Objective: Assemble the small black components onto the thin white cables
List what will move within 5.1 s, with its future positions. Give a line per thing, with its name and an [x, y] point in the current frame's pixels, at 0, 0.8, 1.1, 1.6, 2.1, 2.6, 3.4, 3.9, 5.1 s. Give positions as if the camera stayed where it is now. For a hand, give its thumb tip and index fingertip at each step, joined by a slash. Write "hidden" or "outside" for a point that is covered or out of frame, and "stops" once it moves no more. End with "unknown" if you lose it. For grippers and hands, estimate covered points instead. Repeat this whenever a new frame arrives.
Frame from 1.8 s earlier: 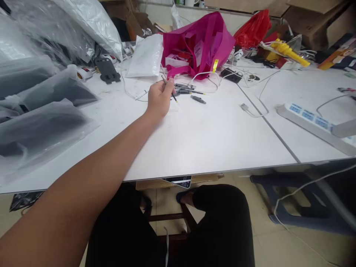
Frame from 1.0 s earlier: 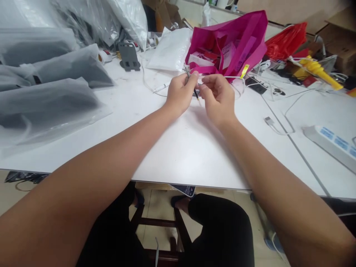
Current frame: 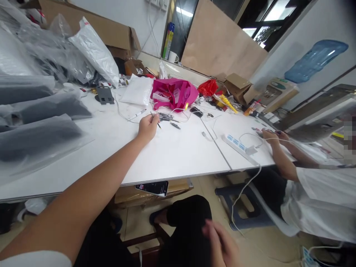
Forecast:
black pen barrel with refill: [156, 122] [156, 121] [161, 115] [169, 112] [170, 113] [166, 119] [166, 120] [163, 122] [163, 114]
left hand: [159, 116]/[159, 125] [158, 113]/[158, 122] [159, 112]/[159, 120] [165, 118]/[163, 128] [167, 120]/[166, 129] [167, 120]/[166, 128] [168, 123]/[167, 128] [166, 126]/[164, 130] [163, 117]/[163, 124]
right hand: [206, 218]/[197, 209] [157, 127]/[154, 131] [160, 121]/[162, 127] [164, 115]/[164, 124] [166, 114]/[162, 120] [166, 114]/[163, 117] [167, 114]/[163, 117] [164, 116]/[162, 122] [164, 115]/[162, 117]

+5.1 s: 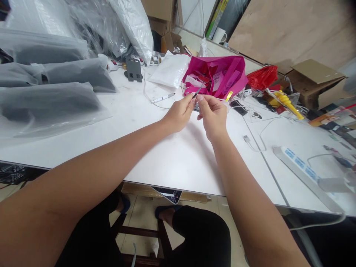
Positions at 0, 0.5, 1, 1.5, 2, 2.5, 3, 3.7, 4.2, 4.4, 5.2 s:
black pen barrel with refill: [196, 94] [194, 97] [196, 96] [197, 97] [196, 98] [196, 97] [196, 99] [184, 89] [182, 88] [184, 88] [199, 103]
gray pen top with clip: hidden [205, 117] [205, 117] [205, 117] [205, 117] [205, 117] [205, 117] [205, 117] [208, 114] [209, 107] [217, 95]
black smartphone: [169, 195] [169, 195] [160, 191] [159, 191] [163, 192] [170, 194] stops
left hand: [196, 99]/[193, 108] [196, 101]/[189, 109] [196, 102]/[189, 111] [198, 102]/[188, 111] [198, 102]/[188, 111] [198, 102]/[188, 111] [198, 102]/[188, 111] [187, 91]/[182, 102] [185, 85]/[181, 98] [187, 90]/[184, 101] [200, 108]/[193, 117]
right hand: [199, 94]/[194, 99] [120, 236]/[129, 206] [155, 193]/[156, 184] [154, 191]/[154, 184] [157, 193]/[159, 182] [169, 192]/[170, 196] [173, 192]/[172, 194] [209, 109]/[211, 110] [203, 117]/[201, 118] [207, 105]/[207, 105] [226, 84]/[212, 96]

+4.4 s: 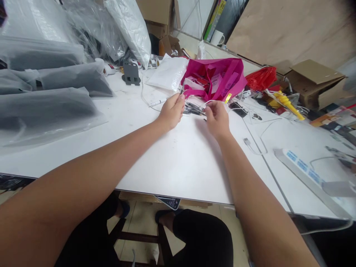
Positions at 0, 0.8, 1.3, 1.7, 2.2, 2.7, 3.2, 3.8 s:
black pen barrel with refill: [181, 92] [197, 107] [197, 108] [196, 109] [196, 111] [194, 112] stops
gray pen top with clip: [206, 112] [214, 101] [213, 101] [213, 101] [202, 107] [197, 109] [198, 107] [194, 111]
left hand: [184, 94]/[181, 105] [198, 112]/[191, 121] [196, 113]/[195, 120] [195, 114]/[194, 121] [197, 114]/[198, 119] [198, 114]/[198, 117] [197, 113]/[198, 114] [197, 114]/[195, 117]
right hand: [206, 108]/[206, 108] [224, 88]/[210, 99] [225, 87]/[208, 95] [225, 86]/[207, 95] [211, 94]/[196, 101] [203, 98]/[190, 105] [199, 100]/[194, 114] [198, 100]/[200, 112]

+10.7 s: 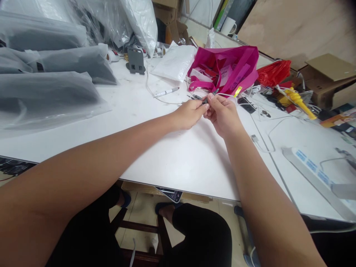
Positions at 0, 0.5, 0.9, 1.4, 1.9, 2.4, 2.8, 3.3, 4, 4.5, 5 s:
black pen barrel with refill: [202, 103] [202, 103] [202, 109] [200, 112] [201, 111] [202, 105] [201, 103] [172, 91] [162, 94] stops
gray pen top with clip: [207, 99] [206, 99] [209, 102] [209, 101] [210, 96] [209, 93] [205, 91] [177, 88] [174, 90] stops
left hand: [209, 104]/[204, 114] [204, 106]/[203, 113] [208, 115]/[204, 119] [204, 90]/[206, 108] [208, 114]/[205, 118] [206, 114]/[204, 117] [205, 110]/[205, 114] [168, 95]/[173, 91] [185, 107]/[189, 110] [189, 107]/[193, 100] [188, 107]/[191, 102]
right hand: [207, 91]/[206, 105] [203, 90]/[207, 104] [214, 86]/[213, 102] [217, 85]/[211, 98] [208, 91]/[212, 106] [201, 99]/[207, 106] [199, 103]/[203, 105] [206, 101]/[205, 103] [213, 113]/[210, 105] [221, 109]/[216, 106] [213, 115]/[213, 116]

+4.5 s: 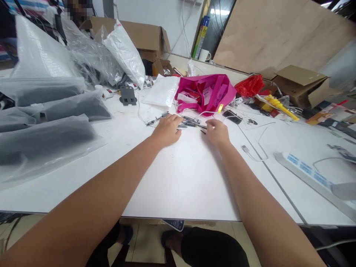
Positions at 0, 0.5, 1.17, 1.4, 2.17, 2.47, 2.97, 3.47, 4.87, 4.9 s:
thin black pen refill: [202, 127] [202, 127] [194, 127] [197, 125] [194, 121] [194, 120] [187, 119] [172, 114] stops
left hand: [180, 129]/[183, 121] [179, 129]/[181, 123] [181, 133]/[181, 125] [183, 135]/[184, 121] [192, 132]/[187, 122] [195, 135]/[191, 124] [178, 123]/[186, 113] [176, 111]/[166, 122] [177, 114]/[169, 124] [177, 114]/[168, 124]
right hand: [209, 126]/[205, 123] [204, 132]/[204, 133] [196, 130]/[194, 130] [199, 127]/[196, 126] [197, 121]/[196, 123] [198, 118]/[196, 117] [192, 120]/[190, 118] [211, 122]/[205, 122] [190, 125]/[191, 124] [190, 125]/[192, 124]

